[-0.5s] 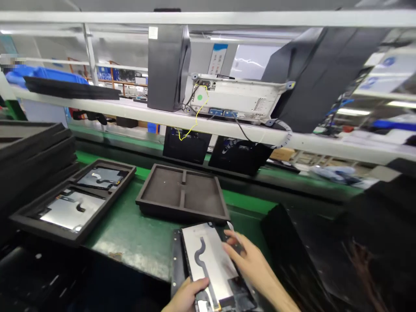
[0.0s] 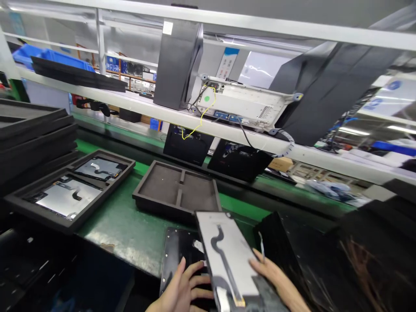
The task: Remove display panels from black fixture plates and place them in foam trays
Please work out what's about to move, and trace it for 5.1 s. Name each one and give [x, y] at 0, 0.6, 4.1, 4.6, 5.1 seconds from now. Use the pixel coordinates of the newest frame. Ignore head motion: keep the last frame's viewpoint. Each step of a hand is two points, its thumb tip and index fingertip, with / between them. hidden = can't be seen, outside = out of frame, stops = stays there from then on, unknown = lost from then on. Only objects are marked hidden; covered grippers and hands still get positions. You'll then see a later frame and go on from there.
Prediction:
black fixture plate with several white labels: [192, 264] [192, 264] [357, 281] [353, 278] [347, 276]
thin metal pry tool: [220, 199] [216, 169] outside outside outside
left hand: [182, 259]/[206, 266] [194, 275]/[207, 274] [309, 308]/[288, 269] [305, 283]/[287, 251] outside/[268, 267]

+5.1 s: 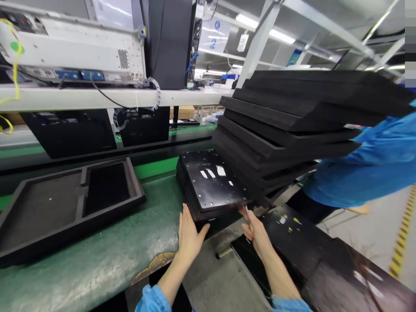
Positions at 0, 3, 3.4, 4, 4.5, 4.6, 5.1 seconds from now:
black fixture plate with small white label: hidden outside outside [129, 255] [135, 251] stops
thin metal pry tool: [247, 212] hidden outside [150, 287] [167, 287] [170, 282] [170, 279]

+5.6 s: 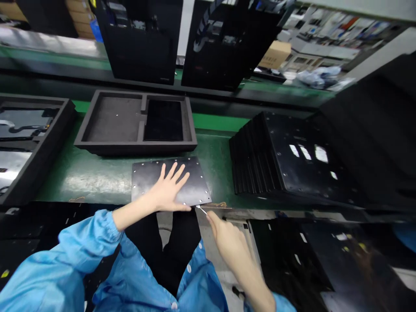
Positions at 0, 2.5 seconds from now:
left hand: [187, 204]/[188, 171] [186, 208]/[184, 187]

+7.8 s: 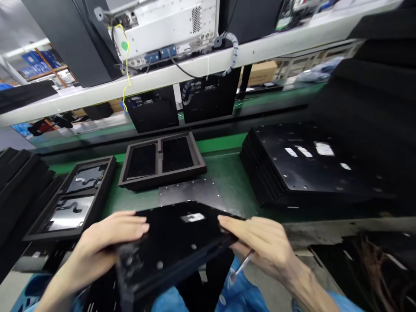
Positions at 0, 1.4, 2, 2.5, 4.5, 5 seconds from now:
black fixture plate with white label: [176, 243] [195, 203] [195, 203] [195, 203] [191, 202] [193, 205]
thin metal pry tool: [242, 266] [229, 233] [226, 236] [224, 235] hidden hidden
left hand: [133, 233]/[147, 224] [204, 185]/[199, 176] [204, 185]/[200, 177] [204, 185]/[200, 176] [199, 210]/[203, 200] [209, 225]/[208, 213]
right hand: [226, 238]/[221, 219] [232, 243]/[227, 243] [228, 246]/[223, 246] [225, 244]/[222, 245] unknown

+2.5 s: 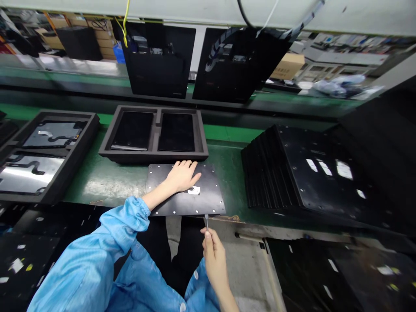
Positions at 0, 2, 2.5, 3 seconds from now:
thin metal pry tool: [207, 224] hidden hidden [254, 148]
left hand: [200, 173]/[196, 162] [192, 201]/[198, 191] [197, 216]/[198, 202] [192, 217]/[190, 191]

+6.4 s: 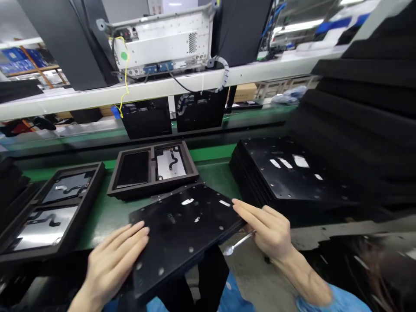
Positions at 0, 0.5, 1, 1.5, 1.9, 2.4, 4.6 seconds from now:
black fixture plate with two white labels: [182, 230] [187, 213] [190, 211] [190, 211] [190, 211] [187, 202] [188, 215]
thin metal pry tool: [239, 243] [238, 237] [215, 240] [225, 238] [227, 232] [226, 227] [224, 158]
left hand: [129, 255]/[144, 244] [141, 217]/[148, 206] [189, 194]/[179, 187] [191, 196]/[181, 186] [193, 198]/[183, 185] [190, 216]/[202, 206] [198, 238]/[191, 217]
right hand: [248, 215]/[235, 209] [236, 218]/[226, 207] [220, 250]/[216, 249] [226, 247]/[220, 243] [234, 240]/[228, 238] [247, 233]/[242, 237] [200, 168]/[202, 171]

